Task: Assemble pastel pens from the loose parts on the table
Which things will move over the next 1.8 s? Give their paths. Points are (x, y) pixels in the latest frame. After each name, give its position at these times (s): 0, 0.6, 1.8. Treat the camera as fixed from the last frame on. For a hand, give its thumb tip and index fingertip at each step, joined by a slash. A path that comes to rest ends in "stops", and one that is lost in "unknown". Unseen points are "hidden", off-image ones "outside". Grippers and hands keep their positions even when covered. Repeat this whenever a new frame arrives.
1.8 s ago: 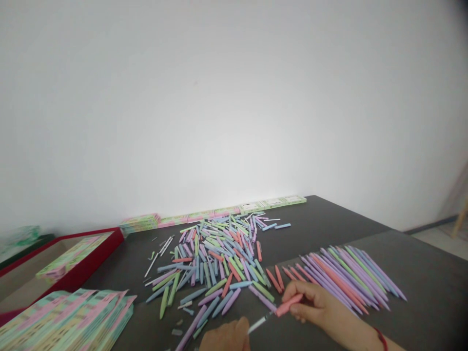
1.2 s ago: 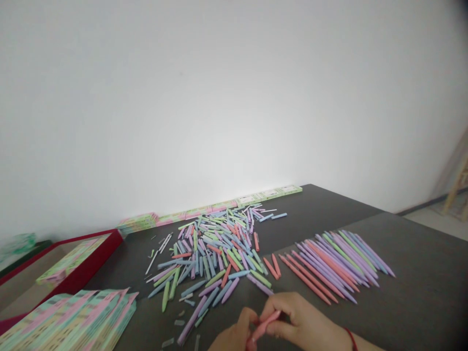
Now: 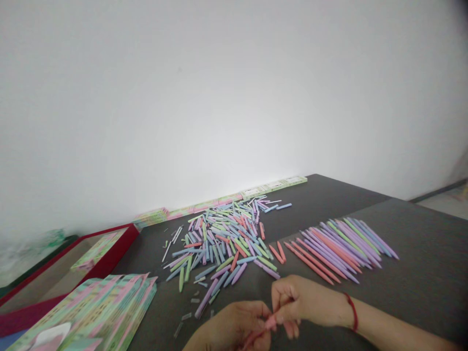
pink pen barrel: (274, 319) (273, 305) (269, 308)
pink pen section with white refill: (252, 339) (259, 305) (259, 307)
left hand: (266, 336)/(274, 326) (258, 313)/(260, 302) (248, 306)/(255, 305)
right hand: (271, 325)/(277, 318) (276, 311)/(278, 307) (270, 313)/(267, 314)

